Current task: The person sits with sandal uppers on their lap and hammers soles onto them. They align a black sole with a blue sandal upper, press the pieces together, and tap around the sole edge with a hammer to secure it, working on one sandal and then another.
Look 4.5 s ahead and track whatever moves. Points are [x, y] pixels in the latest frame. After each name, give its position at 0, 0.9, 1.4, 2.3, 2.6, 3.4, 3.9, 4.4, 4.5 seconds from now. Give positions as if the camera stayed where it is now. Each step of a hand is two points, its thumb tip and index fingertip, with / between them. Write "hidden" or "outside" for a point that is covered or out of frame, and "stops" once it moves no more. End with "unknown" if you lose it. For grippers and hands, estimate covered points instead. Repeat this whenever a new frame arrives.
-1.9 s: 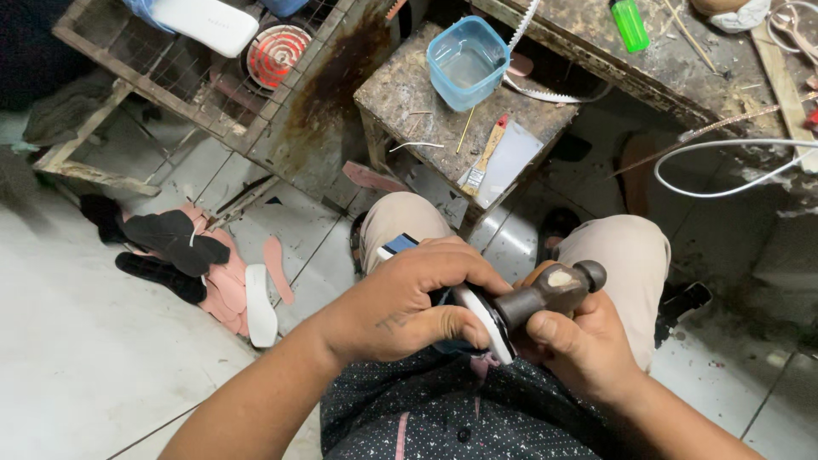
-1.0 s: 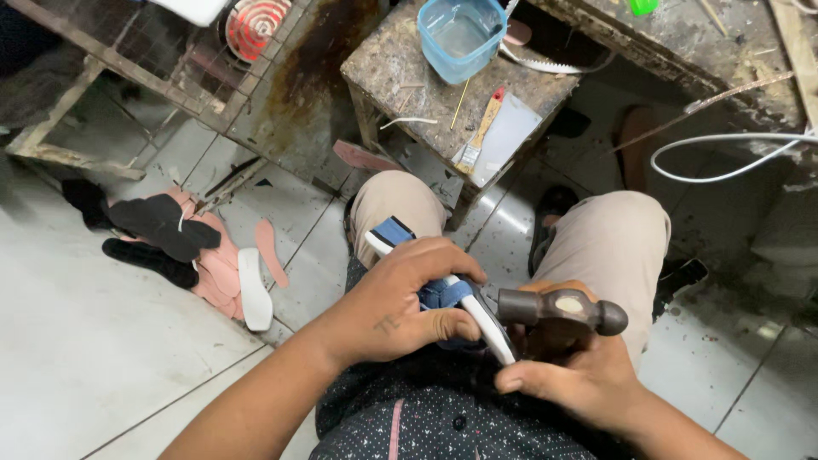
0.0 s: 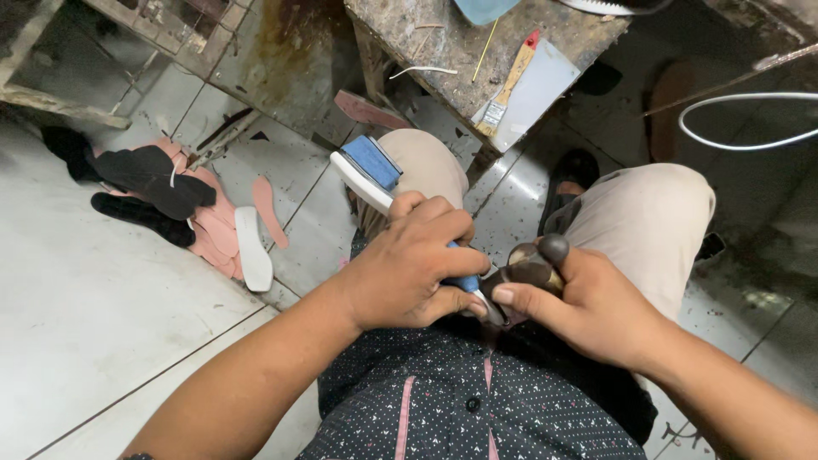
blue denim sandal with white insole and black sole: [403, 217] [423, 218] [414, 220] [420, 231] [420, 248] [441, 242] stops
ball-peen hammer with wooden handle: [527, 268] [513, 340] [525, 271] [513, 273] [501, 304] [508, 262] [504, 273] [514, 253] [513, 249]
left hand: [476, 319]/[477, 273] [455, 294]/[400, 180] [440, 294]/[396, 181] [446, 321]/[405, 197] [445, 349]/[453, 248] [453, 311]/[448, 214] [450, 319]/[452, 211] [438, 278]/[454, 229] [438, 274]/[454, 227]
right hand: [511, 297]/[518, 287] [479, 349]/[497, 321] [509, 301]/[510, 275] [494, 307]/[497, 296] [489, 336]/[492, 324] [492, 287]/[494, 287] [481, 304]/[487, 284] [497, 272]/[493, 268] [501, 267]/[494, 264]

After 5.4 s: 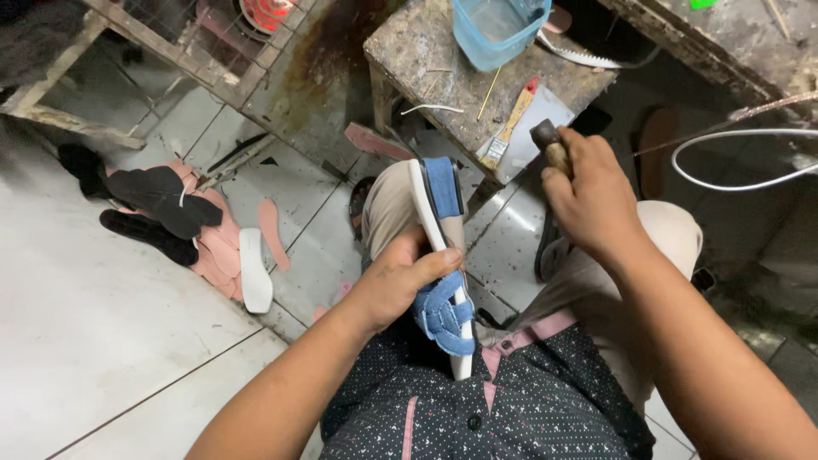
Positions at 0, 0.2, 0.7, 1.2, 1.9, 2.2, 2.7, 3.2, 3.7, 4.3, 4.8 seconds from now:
blue denim sandal with white insole and black sole: [445, 262] [447, 264] [508, 274] [548, 311] [491, 256] [511, 253] [534, 257] [404, 264] [411, 308] [449, 238] [483, 277]
ball-peen hammer with wooden handle: [553, 149] [547, 101] [546, 109] stops
green plastic shoe last: hidden hidden hidden hidden [576, 346] [582, 341] [603, 331] [669, 361] [635, 378] [585, 352] [529, 340]
left hand: [453, 255]/[461, 248] [459, 256]/[463, 249] [481, 277]/[490, 238] [487, 286]/[490, 273] [453, 221]/[456, 213] [483, 212]/[482, 200] [499, 215]/[496, 208] [374, 173]/[392, 170] [331, 228]/[397, 202] [373, 168]/[420, 134] [418, 213]/[467, 205]
right hand: [544, 172]/[558, 132] [537, 124]/[557, 72] [544, 189]/[538, 161] [647, 310]/[637, 288] [587, 371]/[601, 357] [611, 366]/[608, 345] [620, 356]/[625, 331] [717, 394]/[714, 363] [608, 290]/[620, 249] [622, 428]/[629, 355] [590, 336]/[554, 309]

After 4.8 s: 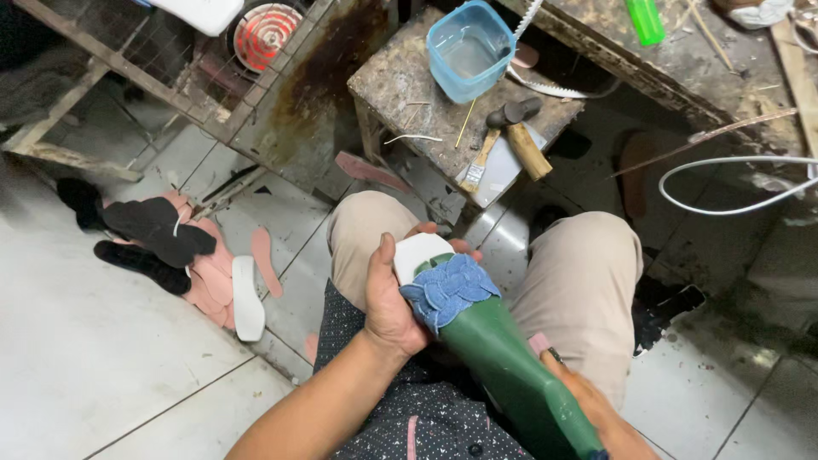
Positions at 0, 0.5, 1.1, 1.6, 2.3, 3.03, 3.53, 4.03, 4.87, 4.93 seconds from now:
blue denim sandal with white insole and black sole: [454, 294] [444, 253] [501, 252] [509, 247] [483, 258] [503, 256] [520, 256] stops
ball-peen hammer with wooden handle: [520, 133] [520, 133] [516, 128] [593, 246] [515, 250] [563, 250] outside [611, 275] [608, 312] [618, 310]
green plastic shoe last: [505, 358] [479, 296] hidden hidden hidden hidden hidden hidden hidden hidden
left hand: [387, 232]/[436, 224] [400, 222]/[429, 194] [472, 294]/[509, 188] [456, 263]/[457, 210] [449, 258]/[429, 226] [460, 250]/[449, 214] [489, 248]/[502, 226] [489, 266]/[508, 231] stops
right hand: [562, 351]/[531, 326] [497, 369]/[506, 286] [502, 160]/[528, 117] [594, 275]/[581, 245] [513, 290]/[544, 261] [564, 295]/[593, 288] [661, 334]/[654, 306] [657, 316]/[674, 318] [621, 341]/[637, 337] [633, 346]/[648, 349]

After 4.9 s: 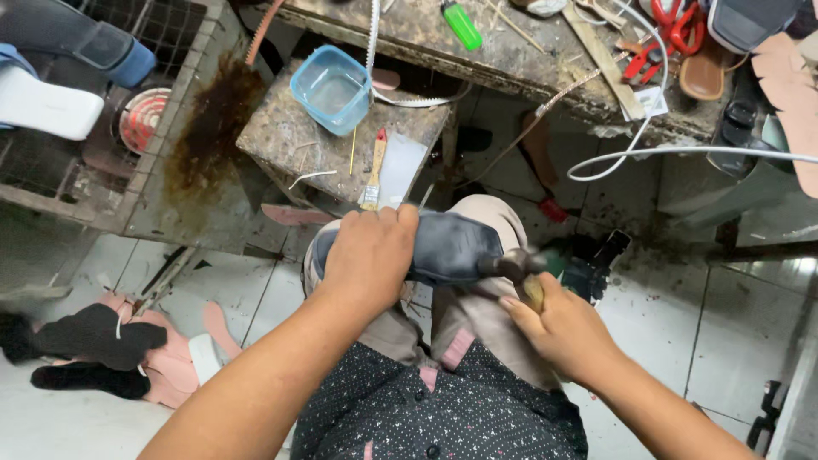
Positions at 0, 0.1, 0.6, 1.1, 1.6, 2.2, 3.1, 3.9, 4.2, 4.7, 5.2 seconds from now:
blue denim sandal with white insole and black sole: [419, 248] [420, 248] [406, 249] [396, 259] [404, 257] [386, 310] [360, 310] [361, 261] [378, 269] [375, 257] [385, 261]
ball-peen hammer with wooden handle: [521, 275] [529, 270] [503, 260] [474, 244] [428, 278] [485, 288] [411, 290] [446, 263] [435, 273] [403, 260] [401, 264]
green plastic shoe last: hidden hidden hidden hidden hidden [343, 330] [325, 327] [348, 276] [356, 255] hidden hidden
left hand: [396, 273]/[400, 228] [396, 268]/[401, 228] [365, 263]/[341, 216] [358, 269]/[324, 233] [350, 269]/[338, 240] [348, 275]/[347, 227] [345, 258]/[346, 241] [348, 305]/[318, 247] [357, 304]/[331, 271] [378, 312]/[328, 253] [375, 307]/[333, 252]
right hand: [523, 295]/[539, 288] [535, 296]/[551, 294] [506, 298]/[527, 284] [458, 300]/[481, 288] [434, 313]/[449, 300] [481, 299]/[476, 286] [394, 315]/[407, 287] [426, 283]/[441, 239] [424, 299]/[425, 258] [401, 291]/[398, 244] [385, 296]/[396, 256]

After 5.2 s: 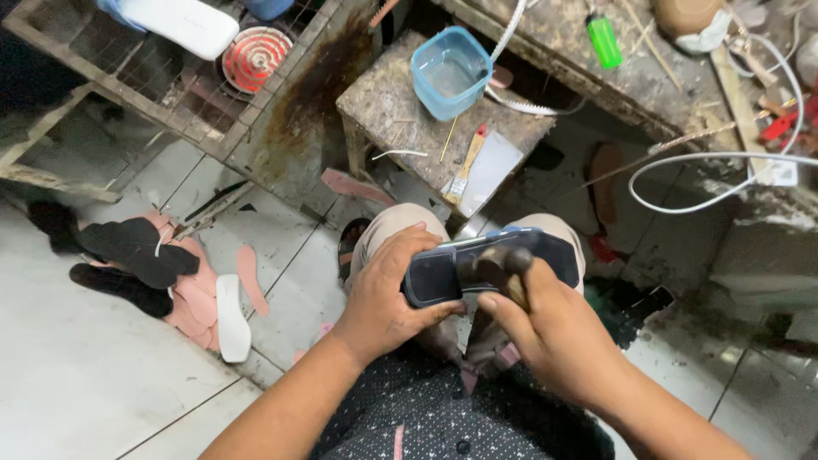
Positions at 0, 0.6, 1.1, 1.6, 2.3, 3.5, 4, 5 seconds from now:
blue denim sandal with white insole and black sole: [486, 264] [487, 294] [447, 295] [448, 308] [451, 303] [454, 305] [449, 296] [473, 268]
ball-peen hammer with wooden handle: [506, 272] [608, 267] [549, 239] [504, 313] [501, 288] [500, 245] [473, 201] [587, 281]
green plastic shoe last: hidden [458, 274] [396, 327] [412, 337] [413, 333] [416, 343] [410, 335] [409, 272]
left hand: [462, 307]/[434, 240] [457, 381]/[420, 296] [440, 254]/[450, 208] [428, 241]/[430, 235] [440, 240]/[440, 230] [439, 243]/[424, 215] [448, 247]/[432, 211] [528, 348]/[528, 257]
right hand: [484, 300]/[500, 262] [581, 274]/[585, 259] [501, 266]/[514, 218] [486, 328]/[490, 314] [482, 313]/[498, 301] [480, 262]/[492, 258] [458, 218]/[470, 223] [567, 302]/[576, 276]

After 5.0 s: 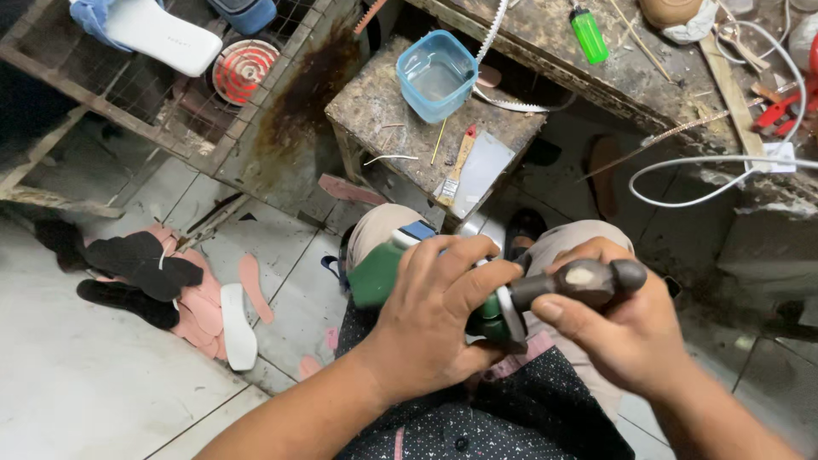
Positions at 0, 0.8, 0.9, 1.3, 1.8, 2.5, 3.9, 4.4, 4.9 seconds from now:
blue denim sandal with white insole and black sole: [460, 275] [509, 319] [507, 320] [497, 332] [467, 343] [483, 283] [495, 280] [493, 260] [518, 264]
ball-peen hammer with wooden handle: [579, 282] [602, 340] [588, 333] [553, 323] [481, 301] [558, 308] [483, 296] [590, 342] [615, 330]
green plastic shoe last: [396, 281] [429, 307] [425, 306] [458, 343] [436, 358] hidden hidden [484, 315] [550, 336]
left hand: [520, 354]/[514, 262] [512, 374]/[525, 306] [507, 369]/[524, 301] [461, 342]/[435, 267] [415, 283]/[421, 264] [446, 314]/[431, 254] [448, 310]/[444, 250] [441, 279]/[450, 286] [500, 329]/[489, 286]
right hand: [559, 305]/[567, 277] [575, 360]/[595, 346] [555, 353]/[577, 341] [521, 347]/[538, 332] [461, 333]/[481, 312] [560, 345]/[564, 302] [489, 343]/[508, 330] [559, 364]/[562, 344] [578, 377]/[584, 327]

